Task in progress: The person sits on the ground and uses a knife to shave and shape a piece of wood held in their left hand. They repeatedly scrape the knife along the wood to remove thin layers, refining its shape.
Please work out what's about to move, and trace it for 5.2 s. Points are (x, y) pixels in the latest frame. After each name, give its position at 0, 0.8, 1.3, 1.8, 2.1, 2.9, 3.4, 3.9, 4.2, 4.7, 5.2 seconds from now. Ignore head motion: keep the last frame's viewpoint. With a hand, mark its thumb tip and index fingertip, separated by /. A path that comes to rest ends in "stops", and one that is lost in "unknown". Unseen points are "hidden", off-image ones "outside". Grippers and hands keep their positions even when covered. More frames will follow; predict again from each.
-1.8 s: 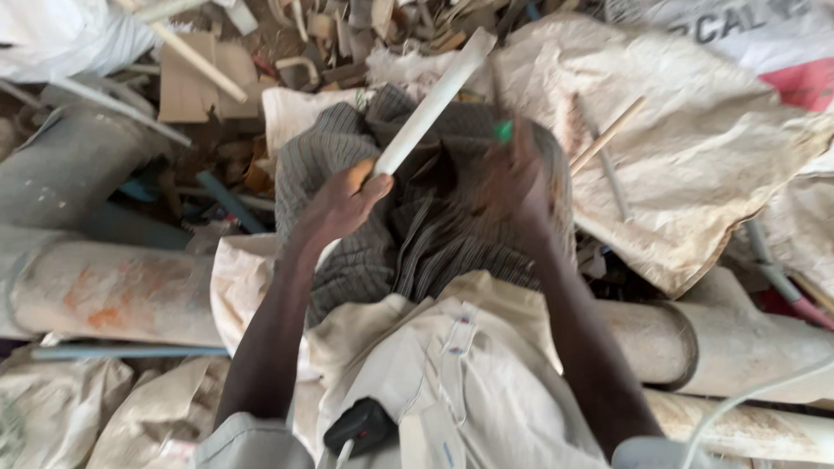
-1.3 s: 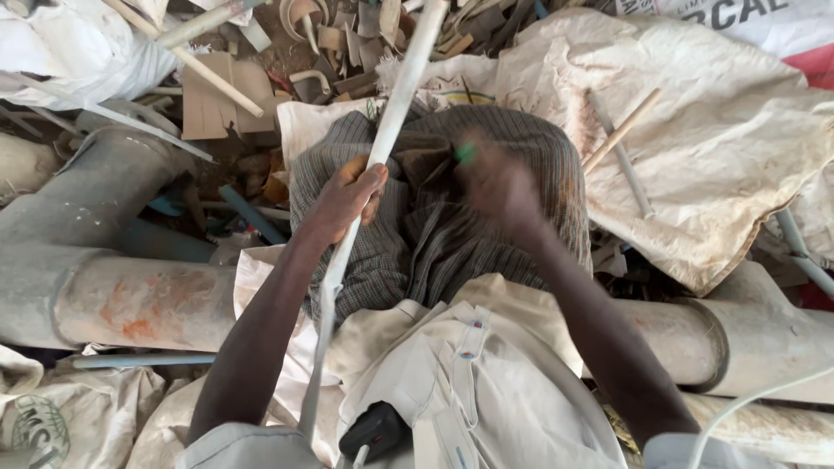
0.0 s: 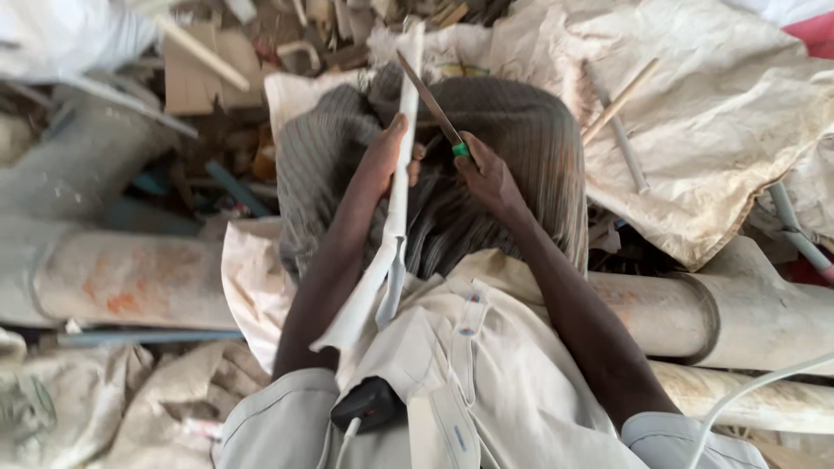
green-handled knife: (443, 124) (446, 146) (468, 90) (421, 136) (456, 116) (427, 133) (470, 78) (431, 97) (442, 97) (472, 81) (460, 100)
left hand: (404, 118)/(414, 127) (407, 136)/(419, 142) (404, 130)/(418, 133) (402, 132)/(419, 144) (388, 124)/(410, 129) (401, 124)/(422, 131) (393, 125)/(415, 130) (384, 125)/(408, 123) (381, 124)/(404, 129) (389, 126)/(411, 135) (384, 123)/(404, 131)
right hand: (459, 160)/(461, 135) (468, 153)/(463, 133) (476, 122)/(475, 98) (451, 139)/(443, 112) (474, 125)/(471, 109) (454, 138)/(448, 104) (481, 120)/(485, 89) (447, 114)/(447, 78) (462, 114)/(463, 79) (482, 111)/(493, 86) (472, 123)/(478, 97)

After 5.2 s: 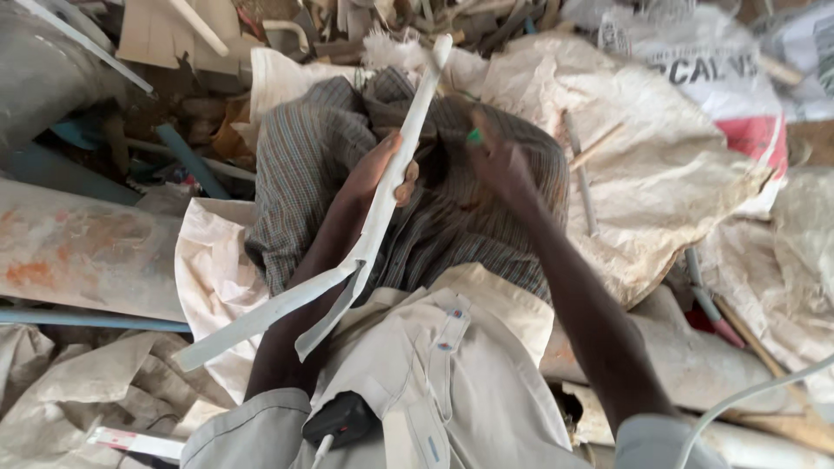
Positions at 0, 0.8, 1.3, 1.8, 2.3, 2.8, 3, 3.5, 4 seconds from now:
green-handled knife: (469, 124) (440, 165) (451, 139) (482, 165) (499, 166) (379, 175) (425, 141) (427, 153) (382, 172)
split white plastic pipe: (383, 206) (397, 208) (394, 199) (361, 122) (310, 113) (325, 122) (310, 122) (298, 120) (312, 116)
left hand: (399, 129)/(414, 141) (400, 136)/(417, 147) (398, 134)/(416, 147) (313, 47)/(324, 47) (303, 105)/(290, 89) (334, 118)/(330, 105) (329, 122)/(320, 102) (317, 119)/(313, 98) (326, 120)/(328, 104)
right hand: (478, 149)/(485, 125) (453, 170)/(456, 142) (461, 172)/(468, 145) (478, 198)/(484, 173) (484, 209)/(503, 178) (398, 183)/(405, 145) (417, 173)/(428, 146) (424, 186)/(434, 158) (403, 190)/(406, 156)

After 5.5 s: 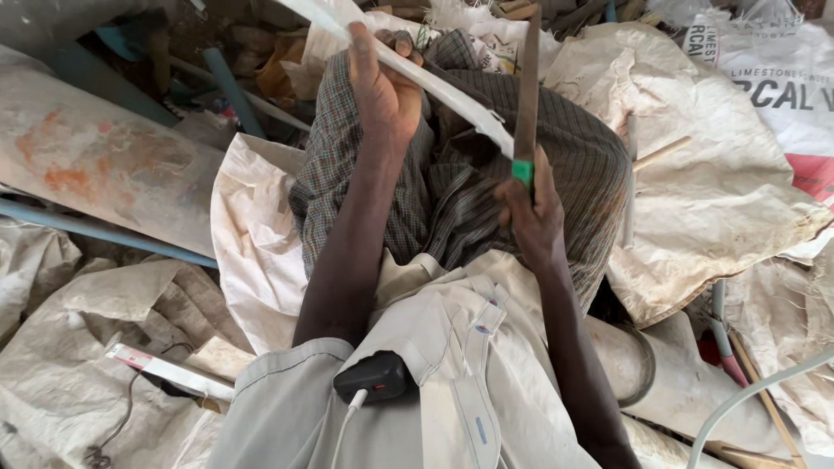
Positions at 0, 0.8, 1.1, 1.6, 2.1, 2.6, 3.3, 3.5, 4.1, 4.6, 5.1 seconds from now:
green-handled knife: (525, 134) (452, 146) (468, 149) (511, 137) (517, 144) (584, 5) (608, 75) (641, 150) (663, 166) (757, 52) (623, 159)
split white plastic pipe: (397, 63) (384, 60) (376, 55) (385, 45) (438, 65) (445, 69) (425, 69) (424, 67) (437, 26) (463, 34) (475, 112)
left hand: (355, 39)/(369, 17) (416, 73)/(409, 38) (415, 72)/(401, 30) (421, 64)/(412, 26) (412, 53)/(415, 25) (426, 24)/(429, 3) (394, 10)/outside outside outside (513, 10)/outside (515, 123)/(518, 59)
right hand: (509, 183)/(529, 145) (468, 171)/(477, 141) (479, 170)/(496, 132) (499, 181)/(516, 144) (509, 196)/(530, 158) (570, 53)/outside (598, 111)/(606, 90) (618, 184)/(635, 158) (651, 205)/(675, 173) (726, 63)/(736, 43) (600, 184)/(621, 164)

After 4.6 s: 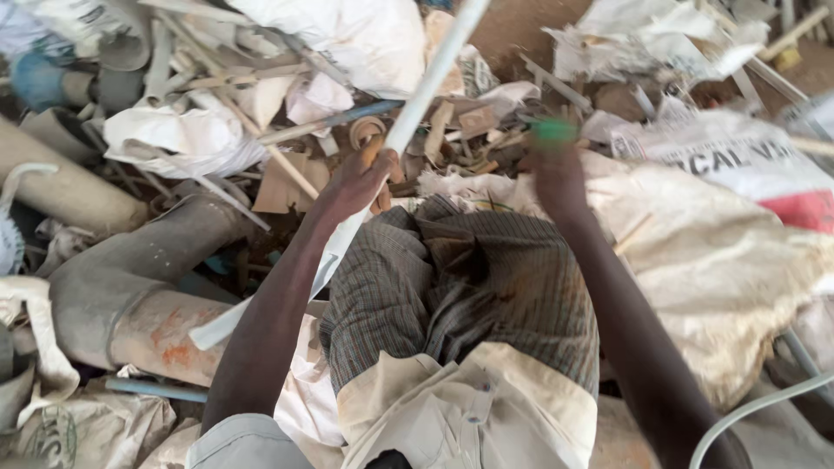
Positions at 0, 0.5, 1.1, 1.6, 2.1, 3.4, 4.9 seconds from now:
green-handled knife: (553, 128) (531, 221) (562, 260) (597, 264) (577, 251) (514, 247) (660, 302)
split white plastic pipe: (375, 180) (408, 223) (421, 252) (443, 275) (456, 267) hidden hidden
left hand: (394, 159)/(397, 153) (437, 221)/(430, 184) (450, 263)/(454, 233) (471, 296)/(477, 263) (542, 272)/(546, 244) (560, 41)/outside (462, 269)/(449, 258)
right hand: (537, 140)/(540, 128) (522, 244)/(532, 226) (526, 275)/(520, 268) (556, 274)/(549, 269) (544, 271)/(544, 256) (510, 277)/(507, 264) (633, 305)/(638, 301)

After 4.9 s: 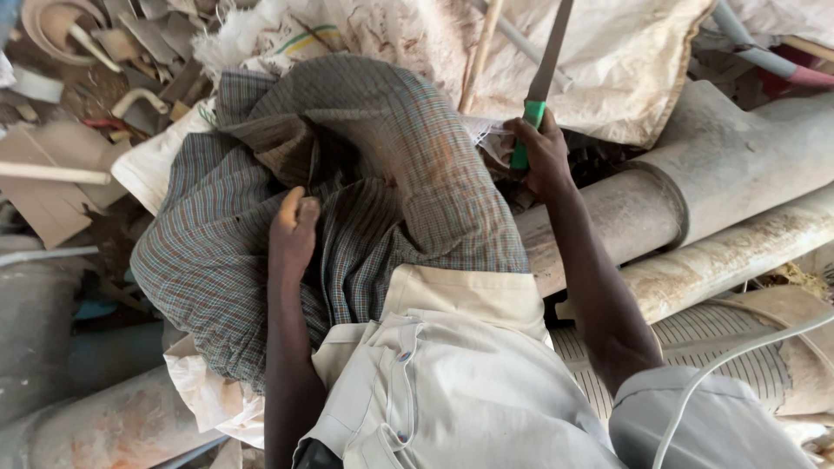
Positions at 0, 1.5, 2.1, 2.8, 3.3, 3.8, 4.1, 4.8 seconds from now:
green-handled knife: (540, 89) (318, 200) (367, 115) (375, 98) (367, 107) (345, 119) (327, 146) (349, 132)
short beige stick: (481, 52) (297, 214) (288, 164) (319, 152) (351, 164) (309, 150) (287, 144) (263, 135)
left hand: (312, 200)/(296, 187) (212, 217)/(234, 168) (172, 225)/(172, 203) (264, 217)/(270, 207) (324, 222)/(338, 197) (315, 201)/(320, 186) (291, 192)/(306, 185) (274, 190)/(294, 184)
right hand: (513, 112)/(518, 99) (343, 247)/(340, 226) (355, 167)/(362, 158) (363, 132)/(358, 108) (358, 136)/(352, 112) (349, 157)/(348, 118) (352, 176)/(345, 140) (361, 130)/(360, 114)

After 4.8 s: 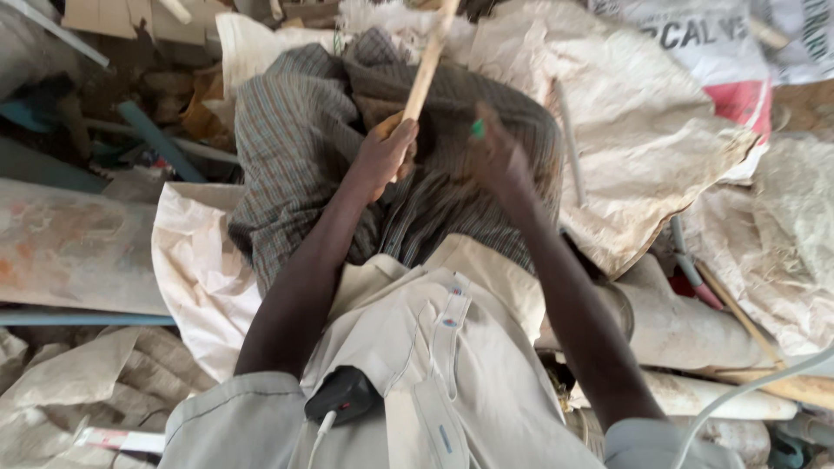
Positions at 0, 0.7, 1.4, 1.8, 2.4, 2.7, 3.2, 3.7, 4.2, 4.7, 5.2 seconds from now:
green-handled knife: (476, 120) (507, 115) (515, 139) (515, 117) (485, 128) (469, 134) (514, 105) (491, 127) (513, 118) (498, 115) (512, 127)
short beige stick: (425, 72) (417, 91) (435, 127) (416, 135) (426, 111) (420, 104) (445, 109) (433, 101) (441, 105) (429, 110) (445, 106)
left hand: (417, 112)/(425, 121) (416, 115)/(421, 102) (439, 135)/(443, 138) (433, 126)/(433, 136) (423, 137)/(426, 118) (420, 127)/(420, 107) (431, 143)/(437, 137) (431, 136)/(439, 126) (421, 141)/(427, 142) (427, 140)/(433, 125) (432, 132)/(443, 133)
right hand: (488, 125)/(493, 115) (499, 155)/(518, 125) (506, 141)/(509, 121) (511, 140)/(506, 122) (483, 155)/(481, 137) (486, 154)/(488, 122) (499, 138)/(506, 106) (508, 136)/(511, 104) (485, 141)/(491, 104) (505, 135)/(507, 97) (509, 136)/(512, 99)

